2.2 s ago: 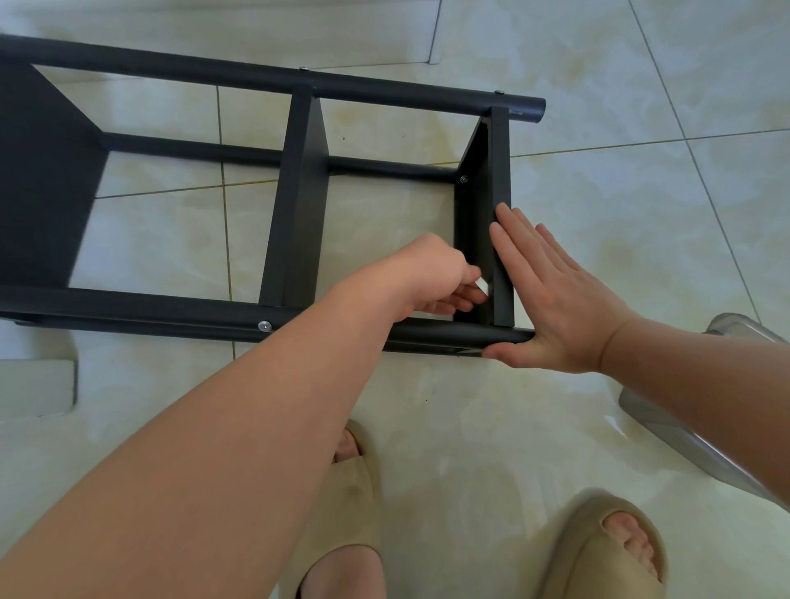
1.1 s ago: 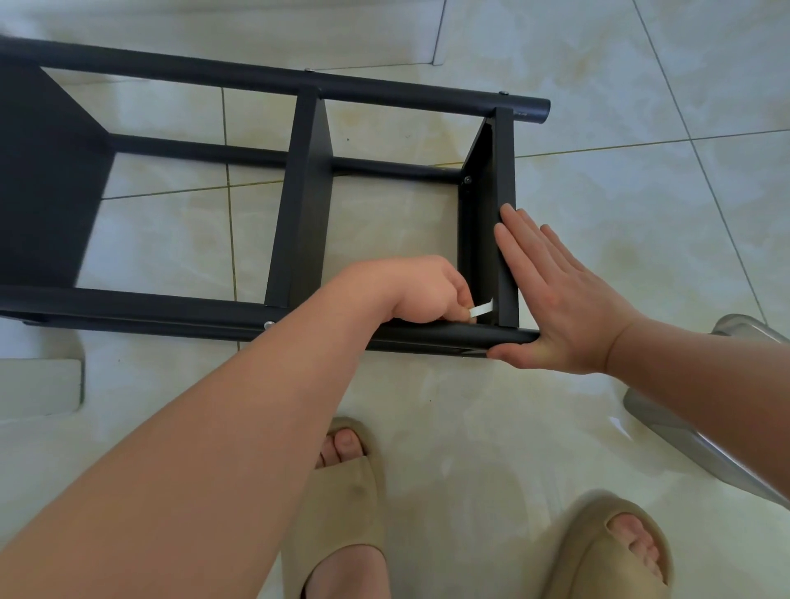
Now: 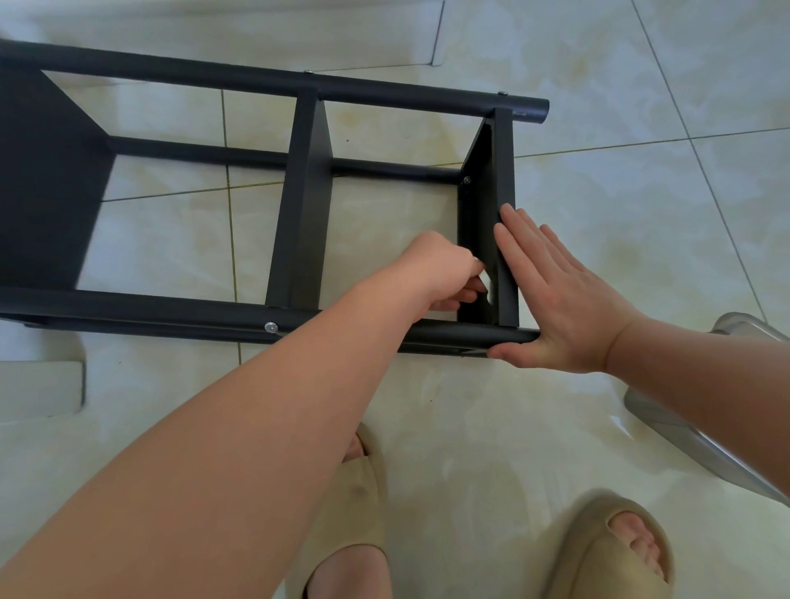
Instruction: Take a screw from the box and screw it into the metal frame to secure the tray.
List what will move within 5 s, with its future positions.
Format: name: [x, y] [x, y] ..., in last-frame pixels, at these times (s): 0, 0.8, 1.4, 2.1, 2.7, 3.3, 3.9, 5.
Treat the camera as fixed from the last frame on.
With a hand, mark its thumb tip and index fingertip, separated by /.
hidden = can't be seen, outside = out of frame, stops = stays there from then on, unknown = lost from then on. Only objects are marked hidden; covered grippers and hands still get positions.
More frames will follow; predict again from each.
small silver wrench: [484, 279] [489, 281] [486, 285] [480, 296] [480, 310] [486, 288] stops
left hand: [476, 261]/[480, 271] [484, 266]/[482, 271] [477, 270]/[482, 281] [464, 286]/[472, 297] [469, 315]/[473, 320] [487, 275]/[483, 282] [482, 267]/[485, 270] [469, 274]/[477, 283]

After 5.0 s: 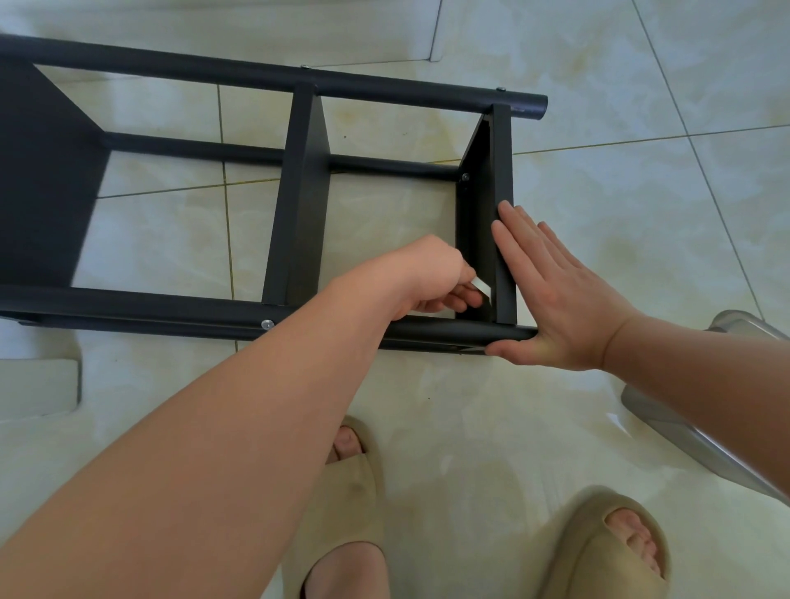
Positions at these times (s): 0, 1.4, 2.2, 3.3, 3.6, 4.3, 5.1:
black metal three-tier rack: [298, 199] [298, 199] [295, 244] [348, 492] [393, 550] [447, 528] [450, 529]
small silver wrench: [480, 285] [442, 244] [423, 74] [596, 559] outside [622, 568] [742, 569]
left hand: [467, 271]/[475, 281] [414, 257]/[413, 268] [400, 83]/[400, 86] [495, 563]/[529, 551] outside [586, 575]/[558, 567] [739, 555]/[743, 565]
right hand: [479, 339]/[498, 223] [501, 328]/[495, 211] [472, 186]/[483, 89] outside outside outside outside

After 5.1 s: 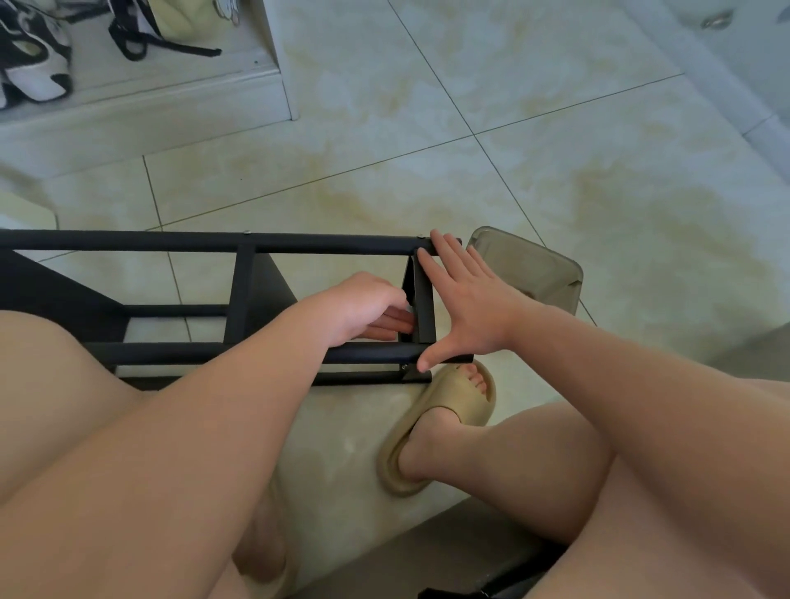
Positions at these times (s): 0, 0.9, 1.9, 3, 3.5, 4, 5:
small silver wrench: [409, 310] [409, 302] [410, 305] [406, 318] [407, 329] [399, 327] [406, 304]
left hand: [404, 304]/[409, 309] [414, 300]/[406, 298] [404, 295]/[406, 300] [396, 313]/[403, 320] [396, 329]/[402, 335] [388, 321]/[395, 322] [404, 291]/[401, 294]

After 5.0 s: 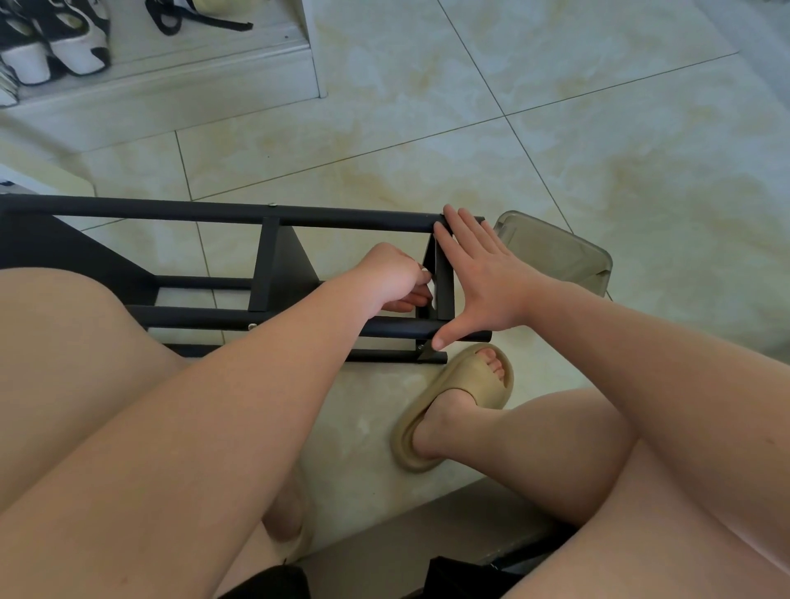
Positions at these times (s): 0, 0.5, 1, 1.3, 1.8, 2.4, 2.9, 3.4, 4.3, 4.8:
small silver wrench: [430, 284] [431, 283] [430, 288] [428, 291] [426, 301] [426, 309] [423, 294] [430, 279] [430, 285] [428, 290]
left hand: [428, 272]/[424, 274] [426, 274]/[427, 279] [421, 280]/[426, 288] [417, 281]/[423, 287] [412, 298]/[421, 304] [413, 309]/[418, 314] [409, 288]/[421, 294] [428, 265]/[425, 267] [423, 273]/[426, 280] [416, 278]/[424, 287]

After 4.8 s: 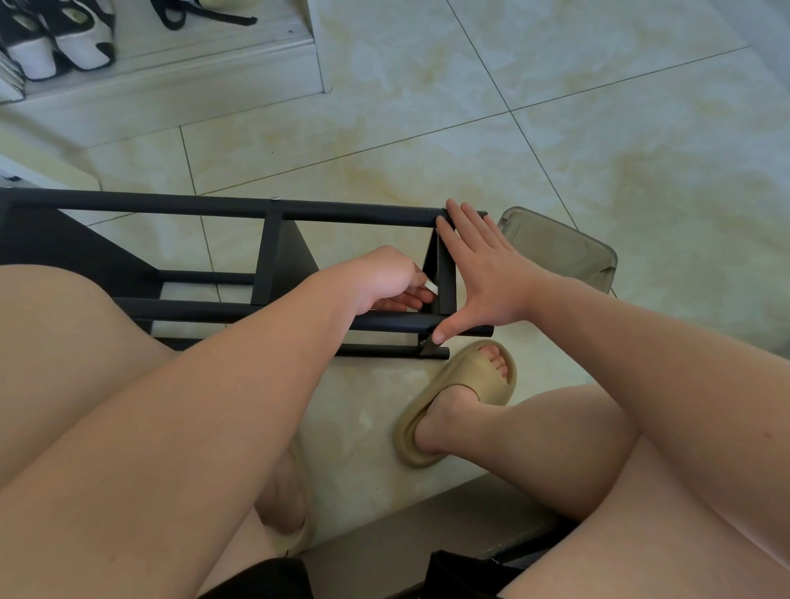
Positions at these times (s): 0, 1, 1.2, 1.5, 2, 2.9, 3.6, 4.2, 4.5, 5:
small silver wrench: [431, 285] [428, 303] [424, 301] [424, 301] [430, 288] [432, 279] [430, 284] [428, 292] [426, 297] [426, 301]
left hand: [420, 274]/[427, 282] [415, 305]/[422, 311] [407, 299]/[416, 301] [403, 294]/[414, 300] [425, 270]/[426, 273] [424, 267]/[427, 274] [420, 273]/[427, 281] [414, 286]/[424, 298] [414, 296]/[423, 303] [413, 300]/[422, 302]

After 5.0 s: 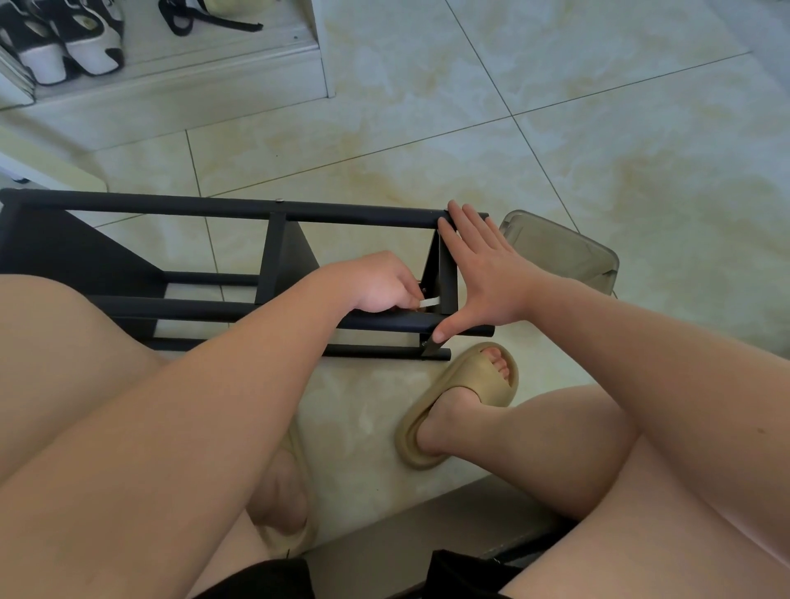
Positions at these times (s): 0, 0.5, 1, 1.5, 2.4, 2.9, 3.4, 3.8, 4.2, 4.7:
small silver wrench: [428, 303] [433, 291] [434, 274] [435, 275] [429, 287] [429, 294] [430, 302] [422, 297] [405, 286] [426, 275]
left hand: [415, 302]/[424, 304] [430, 278]/[431, 279] [428, 260]/[430, 263] [429, 261]/[429, 263] [421, 272]/[425, 282] [416, 291]/[425, 298] [417, 303]/[424, 308] [395, 298]/[386, 316] [373, 281]/[379, 296] [425, 253]/[421, 258]

